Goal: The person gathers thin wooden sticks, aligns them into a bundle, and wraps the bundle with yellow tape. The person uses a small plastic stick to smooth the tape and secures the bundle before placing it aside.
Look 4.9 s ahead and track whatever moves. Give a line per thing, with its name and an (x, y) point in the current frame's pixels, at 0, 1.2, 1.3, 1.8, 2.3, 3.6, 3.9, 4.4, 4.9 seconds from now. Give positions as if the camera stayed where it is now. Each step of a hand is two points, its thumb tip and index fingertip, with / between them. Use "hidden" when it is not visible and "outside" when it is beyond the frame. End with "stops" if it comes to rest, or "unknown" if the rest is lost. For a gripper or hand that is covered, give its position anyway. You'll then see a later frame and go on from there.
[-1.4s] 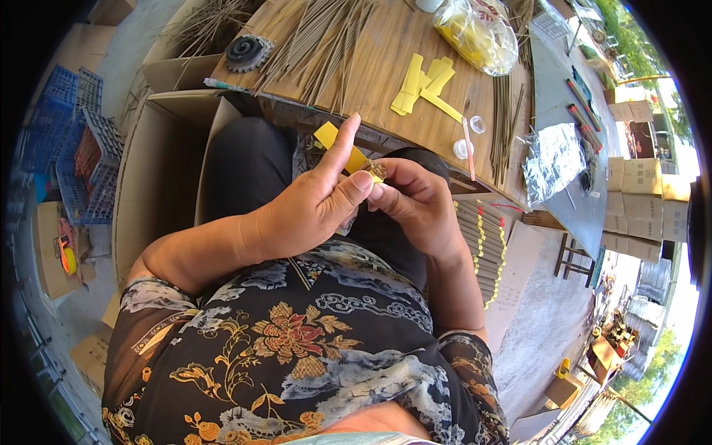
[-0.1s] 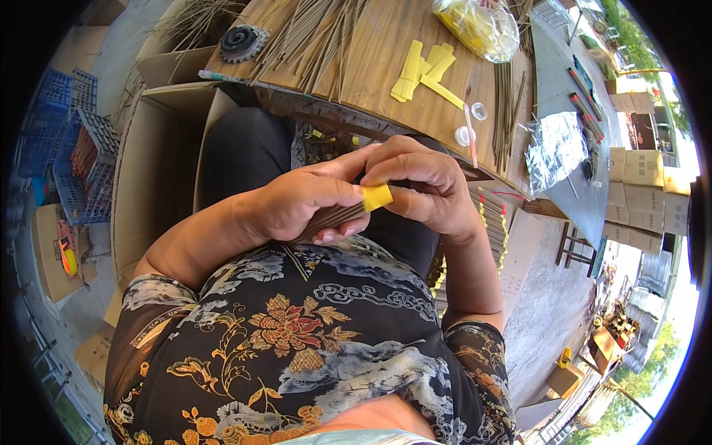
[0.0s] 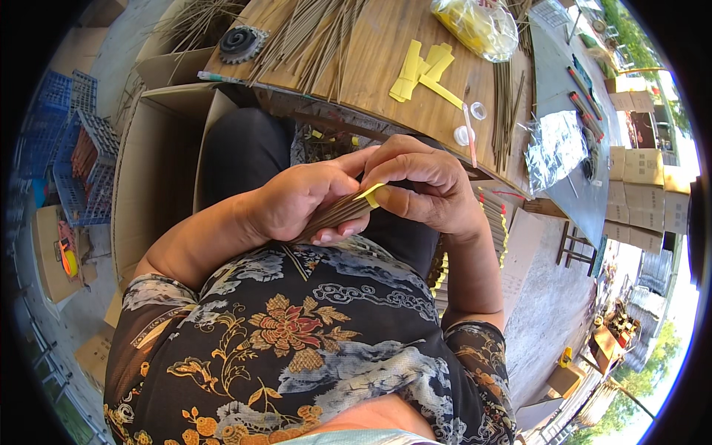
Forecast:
bundle of thin brown sticks: (334, 215) (367, 155) (366, 155) (341, 204) (342, 226) (416, 160) (409, 143) (415, 138) (404, 127)
yellow paper strip: (370, 195) (354, 159) (354, 161) (362, 179) (378, 196) (446, 99) (434, 83) (436, 90) (428, 77)
small plastic applicator stick: (469, 135) (469, 135) (469, 135) (469, 135) (469, 135) (457, 121) (484, 137) (469, 142) (474, 147)
left hand: (365, 169)/(399, 166) (362, 170)/(359, 137) (358, 170)/(357, 154) (352, 170)/(372, 164) (364, 173)/(393, 178) (450, 87)/(443, 104) (439, 68)/(437, 79) (435, 79)/(438, 90) (422, 61)/(427, 72)
right hand: (382, 203)/(370, 189) (369, 186)/(369, 167) (369, 183)/(369, 173) (368, 187)/(379, 178) (383, 213)/(393, 149) (471, 146)/(473, 152) (501, 163)/(500, 161) (485, 155)/(485, 152) (495, 160)/(494, 159)

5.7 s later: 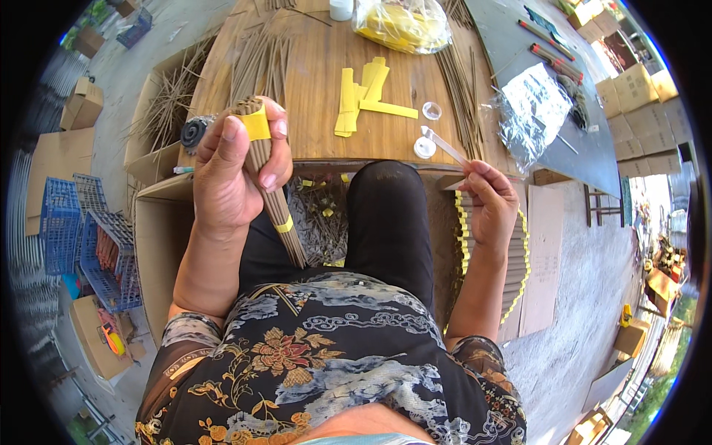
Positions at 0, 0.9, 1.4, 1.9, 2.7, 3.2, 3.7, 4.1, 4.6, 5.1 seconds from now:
bundle of thin brown sticks: (274, 198) (236, 216) (232, 221) (235, 221) (232, 219) (232, 221) (238, 219) (245, 215) (279, 202) (288, 202)
yellow paper strip: (255, 125) (213, 145) (210, 147) (219, 151) (208, 139) (205, 140) (212, 139) (220, 133) (248, 121) (287, 130)
small plastic applicator stick: (445, 146) (276, 142) (269, 156) (262, 153) (272, 145) (269, 147) (279, 146) (293, 166) (434, 147) (426, 148)
left hand: (222, 122)/(279, 114) (190, 137)/(248, 124) (184, 151)/(248, 129) (189, 151)/(251, 132) (175, 136)/(239, 122) (176, 136)/(243, 123) (180, 134)/(245, 124) (185, 129)/(248, 119) (212, 120)/(266, 113) (268, 129)/(302, 117)
right hand: (475, 175)/(474, 162) (336, 153)/(319, 145) (329, 160)/(312, 156) (323, 159)/(305, 154) (327, 178)/(326, 152) (332, 180)/(326, 157) (335, 173)/(331, 151) (358, 171)/(347, 157) (450, 168)/(451, 167) (436, 164)/(452, 153)

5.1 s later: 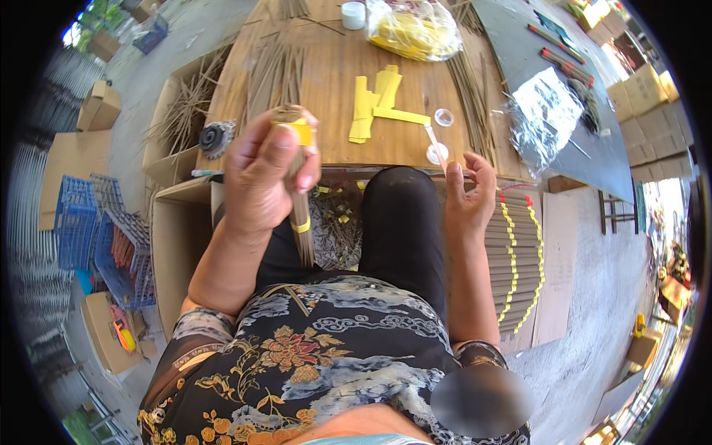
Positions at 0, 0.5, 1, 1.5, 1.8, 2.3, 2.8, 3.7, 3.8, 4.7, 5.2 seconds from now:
bundle of thin brown sticks: (298, 200) (281, 246) (273, 245) (266, 246) (244, 233) (259, 209) (286, 194) (181, 282) (202, 260) (239, 235) (249, 238)
yellow paper strip: (297, 132) (295, 191) (281, 208) (270, 206) (231, 162) (197, 151) (301, 69) hidden hidden (338, 324) (335, 343)
left hand: (278, 132)/(311, 121) (264, 195)/(324, 177) (239, 201)/(321, 179) (235, 194)/(309, 169) (198, 159)/(262, 136) (204, 154)/(230, 141) (156, 165)/(168, 97) (120, 244)/(121, 229) (133, 242)/(139, 230) (139, 162)/(154, 162) (145, 150)/(187, 134)
right hand: (446, 168)/(462, 157) (292, 210)/(286, 148) (290, 212)/(272, 169) (273, 195)/(258, 145) (287, 210)/(258, 127) (269, 222)/(276, 207) (279, 210)/(290, 205) (243, 259)/(241, 222) (234, 256)/(228, 219) (249, 249)/(273, 238) (243, 249)/(257, 247)

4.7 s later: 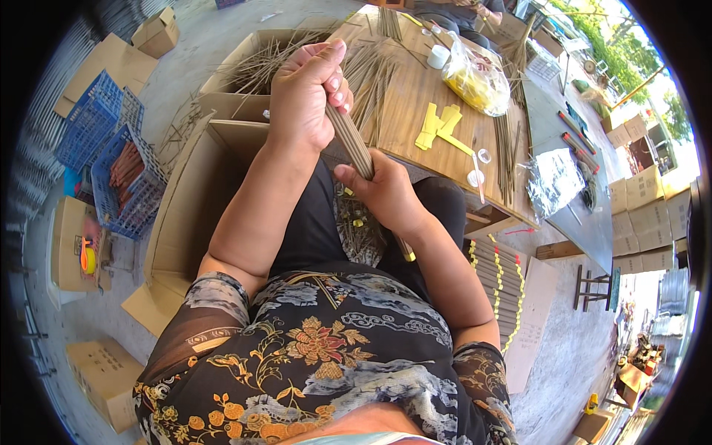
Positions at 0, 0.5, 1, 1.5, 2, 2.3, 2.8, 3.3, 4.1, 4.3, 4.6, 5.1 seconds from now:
bundle of thin brown sticks: (356, 150) (376, 151) (368, 145) (370, 153) (367, 123) (382, 126) (400, 137) (377, 205) (345, 217) (332, 204) (319, 180) (318, 175)
yellow paper strip: (456, 144) (456, 144) (456, 144) (456, 144) (456, 144) (456, 144) (456, 144) (456, 144) (456, 144) (456, 144) (466, 146) (433, 142)
left hand: (338, 43)/(340, 53) (370, 38)/(384, 56) (376, 62)/(381, 66) (390, 65)/(403, 66) (402, 122)/(373, 84) (433, 125)/(418, 104) (416, 150)/(408, 120) (400, 218)/(399, 207) (369, 178)/(375, 205) (357, 166)/(359, 193) (341, 150)/(342, 172) unknown
right hand: (338, 174)/(357, 178) (348, 165)/(354, 172) (347, 158)/(356, 159) (343, 166)/(347, 165) (358, 149)/(361, 127) (358, 157)/(362, 127) (421, 162)/(436, 125) (396, 177)/(405, 182) (378, 191)/(370, 178) (366, 174)/(359, 166) (434, 136)/(436, 130) (427, 143)/(430, 134)

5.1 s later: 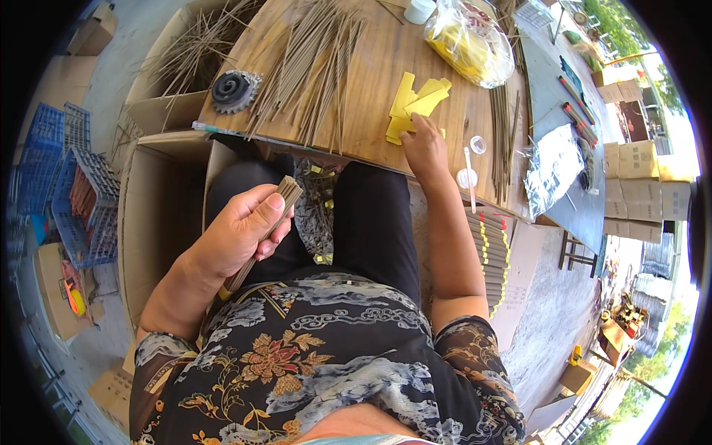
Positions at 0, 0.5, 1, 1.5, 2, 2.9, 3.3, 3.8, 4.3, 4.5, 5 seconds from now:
bundle of thin brown sticks: (264, 253) (261, 251) (270, 294) (305, 272) (278, 245) (272, 242) (308, 235) (360, 257) (337, 293) (331, 299) (333, 304)
yellow paper strip: (416, 127) (405, 138) (380, 170) (317, 308) (273, 272) (296, 281) (303, 232) (351, 265) (345, 261) stops
right hand: (408, 130)/(412, 117) (401, 143)/(405, 132) (383, 168)/(384, 167) (326, 293)/(331, 286) (286, 263)/(302, 262) (284, 255)/(303, 243) (320, 253)/(325, 247) (361, 278)/(347, 269) (360, 285)/(352, 268) (363, 290)/(352, 271) (369, 287)/(352, 267)

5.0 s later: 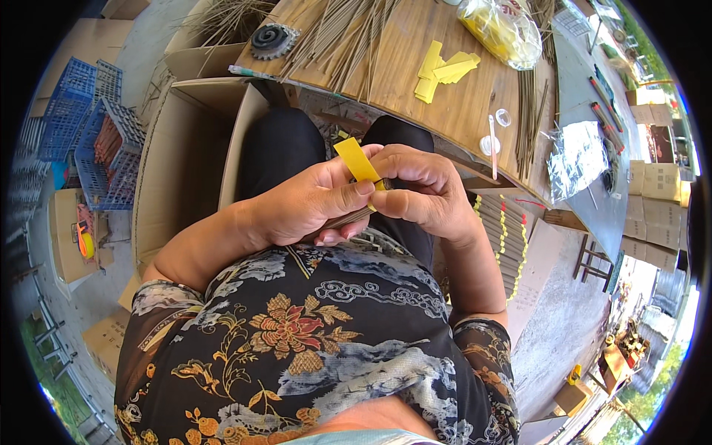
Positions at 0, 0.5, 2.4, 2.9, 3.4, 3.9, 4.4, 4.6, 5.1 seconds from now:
bundle of thin brown sticks: (340, 219) (333, 224) (308, 216) (321, 223) (339, 217) (349, 149) (341, 142) (320, 140) (295, 147)
yellow paper strip: hidden hidden hidden hidden hidden (335, 221) (333, 239) (321, 247) hidden
small plastic applicator stick: (493, 146) (493, 146) (493, 146) (493, 146) (493, 146) (487, 136) (472, 110) (404, 89) (347, 79)
yellow paper strip: (359, 164) (367, 192) (345, 181) (356, 188) (378, 173) (382, 83) (370, 48) (341, 37) (309, 37)
left hand: (377, 181)/(397, 163) (368, 189)/(399, 165) (323, 169)/(359, 171) (354, 188)/(369, 172) (384, 173)/(379, 195) (374, 63)/(383, 72) (331, 29)/(387, 43) (298, 20)/(363, 24) (267, 30)/(341, 30)
right hand: (380, 203)/(365, 181) (382, 211)/(370, 192) (350, 195)/(369, 187) (356, 213)/(368, 163) (374, 201)/(393, 155) (485, 155)/(485, 167) (481, 156)/(467, 137) (436, 147)/(413, 125) (375, 138)/(379, 88)

